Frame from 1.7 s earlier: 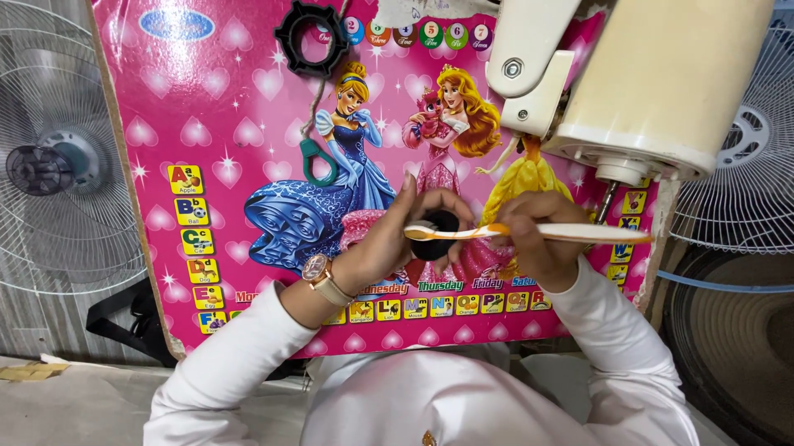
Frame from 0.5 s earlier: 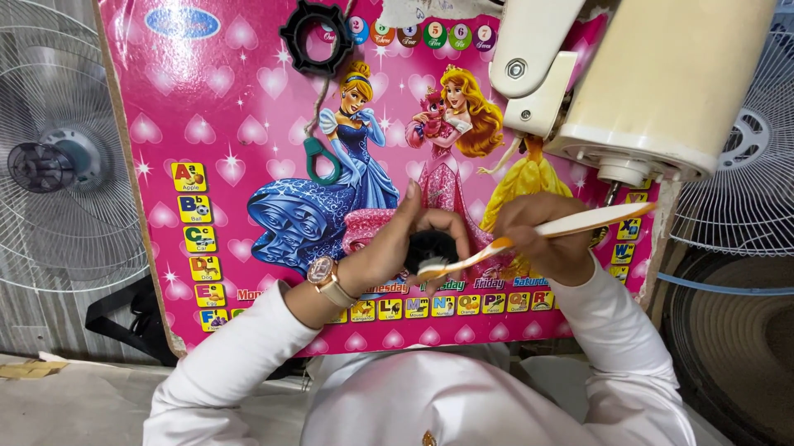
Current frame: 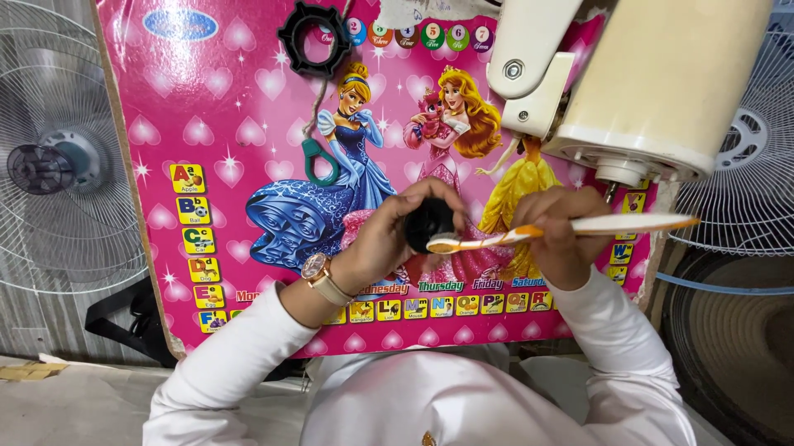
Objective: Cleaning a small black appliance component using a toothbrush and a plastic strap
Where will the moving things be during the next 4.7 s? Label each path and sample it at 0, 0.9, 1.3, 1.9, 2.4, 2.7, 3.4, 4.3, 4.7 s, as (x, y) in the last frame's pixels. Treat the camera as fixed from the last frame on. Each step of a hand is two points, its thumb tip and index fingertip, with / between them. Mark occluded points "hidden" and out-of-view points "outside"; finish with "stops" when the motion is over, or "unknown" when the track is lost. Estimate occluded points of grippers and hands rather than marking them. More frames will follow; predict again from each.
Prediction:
small round black cap: (428, 224) (416, 208) (422, 209) (428, 228) (429, 227) (431, 226) (429, 222) (413, 227) (433, 227)
white and orange toothbrush: (561, 228) (557, 233) (538, 245) (538, 244) (548, 236) (545, 243) (539, 246) (545, 257) (522, 269)
left hand: (420, 195)/(458, 212) (408, 187)/(446, 165) (403, 178)/(459, 172) (417, 180)/(462, 216) (420, 185)/(459, 218) (427, 190)/(455, 211) (420, 183)/(459, 208) (415, 179)/(444, 223) (429, 187)/(461, 219)
right hand: (556, 219)/(549, 227) (550, 219)/(550, 223) (529, 234)/(530, 242) (526, 226)/(526, 240) (538, 221)/(534, 237) (527, 229)/(527, 246) (521, 239)/(519, 243) (528, 255)/(523, 254) (498, 278)/(499, 266)

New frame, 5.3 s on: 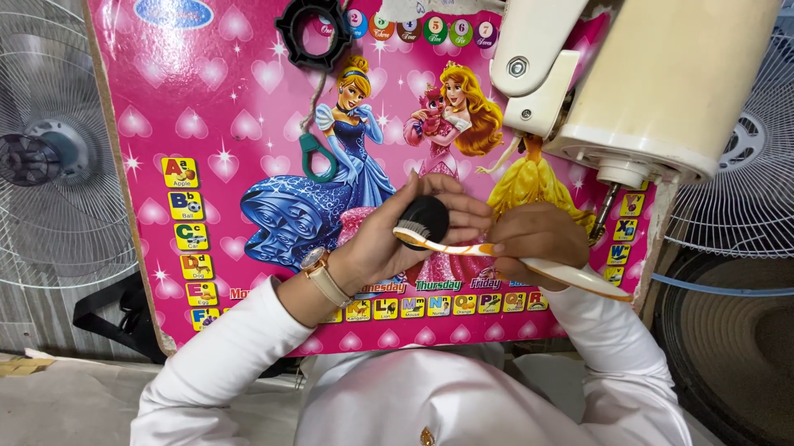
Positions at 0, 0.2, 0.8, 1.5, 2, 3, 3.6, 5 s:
small round black cap: (424, 221) (419, 217) (419, 235) (428, 242) (433, 236) (421, 247) (427, 248) (432, 206)
white and orange toothbrush: (514, 256) (514, 261) (567, 233) (528, 243) (552, 232) (574, 251) (553, 269) (568, 253)
left hand: (416, 173)/(461, 191) (407, 168)/(460, 185) (425, 188)/(487, 217) (396, 176)/(482, 220) (407, 181)/(485, 218) (434, 195)/(473, 245) (441, 199)/(473, 246) (411, 168)/(472, 183)
right hand: (491, 262)/(496, 253) (490, 265)/(493, 259) (559, 216)/(558, 226) (517, 232)/(516, 239) (537, 226)/(529, 231) (577, 241)/(555, 247) (529, 270)/(521, 270) (551, 243)/(535, 248)

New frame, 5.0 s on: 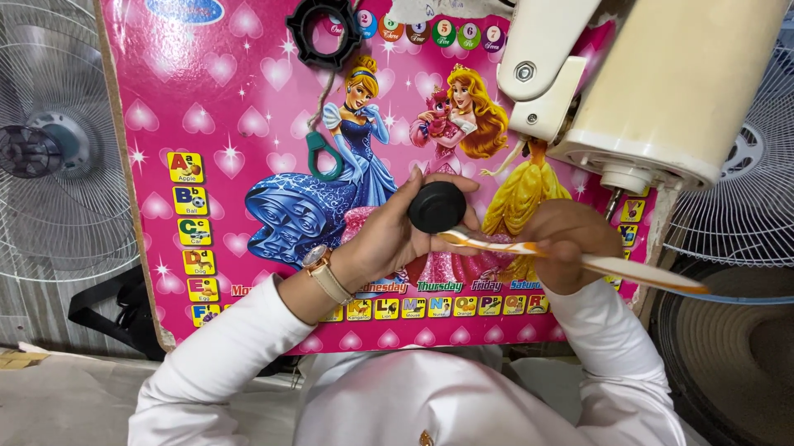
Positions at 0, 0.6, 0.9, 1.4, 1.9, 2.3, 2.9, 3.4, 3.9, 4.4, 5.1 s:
small round black cap: (437, 207) (440, 221) (440, 224) (434, 225) (435, 218) (440, 221) (439, 217) (432, 220) (430, 224) (434, 210) (438, 218)
white and orange toothbrush: (571, 256) (535, 249) (560, 265) (559, 247) (538, 268) (560, 246) (537, 247) (578, 269) (566, 259) (517, 282) (507, 269)
left hand: (417, 169)/(477, 184) (430, 180)/(480, 205) (432, 178)/(478, 205) (426, 178)/(469, 213) (427, 176)/(470, 200) (431, 182)/(471, 199) (424, 173)/(471, 190) (420, 171)/(464, 204) (421, 173)/(467, 209) (414, 168)/(472, 178) (417, 173)/(486, 189)
right hand: (555, 246)/(538, 251) (535, 246)/(518, 244) (559, 256)/(538, 256) (555, 247)/(535, 246) (517, 261)/(506, 263) (558, 244)/(539, 240) (530, 248)/(523, 241) (574, 275)/(549, 263) (564, 257)/(545, 255) (496, 286)/(496, 274) (492, 278)/(491, 262)

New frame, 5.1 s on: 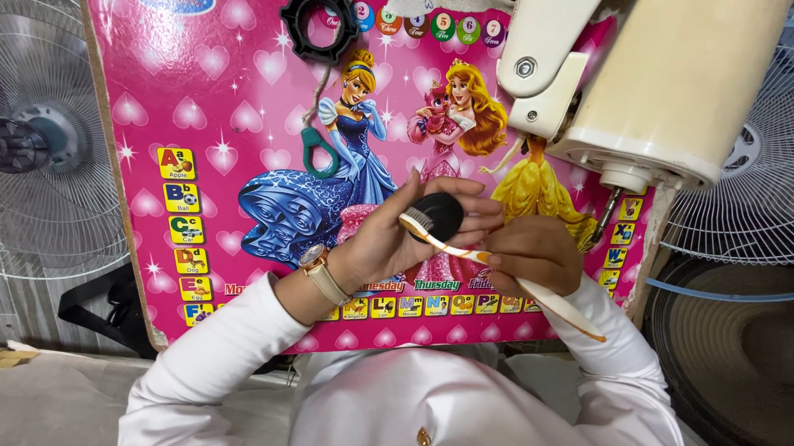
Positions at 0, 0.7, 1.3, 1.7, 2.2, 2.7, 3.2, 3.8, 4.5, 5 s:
white and orange toothbrush: (505, 269) (559, 267) (530, 250) (537, 254) (527, 268) (578, 252) (529, 256) (540, 273) (562, 256) (561, 239)
left hand: (414, 171)/(484, 187) (412, 168)/(473, 184) (421, 173)/(491, 202) (421, 174)/(493, 205) (423, 173)/(474, 182) (424, 178)/(485, 193) (432, 183)/(483, 200) (418, 166)/(469, 197) (439, 223)/(460, 177) (438, 239)/(458, 173)
right hand: (489, 278)/(489, 261) (546, 266)/(531, 257) (524, 248)/(519, 243) (524, 245)/(515, 246) (503, 264)/(500, 262) (582, 246)/(556, 243) (513, 253)/(508, 250) (524, 270)/(511, 262) (571, 261)/(547, 249) (548, 225)/(535, 230)

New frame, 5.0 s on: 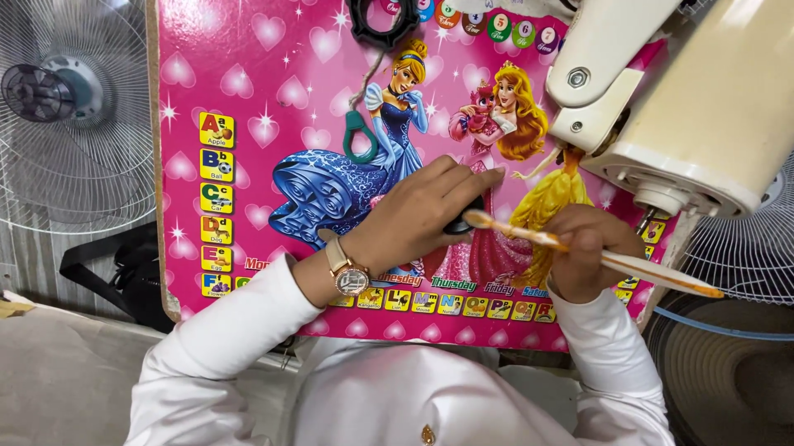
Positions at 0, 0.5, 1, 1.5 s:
white and orange toothbrush: (592, 253) (558, 238) (570, 244) (560, 243)
left hand: (466, 239)/(500, 175) (469, 267)/(495, 206) stops
right hand: (582, 238)/(564, 242) (550, 228)/(535, 233) (563, 225)/(544, 238) (561, 233)/(542, 242)

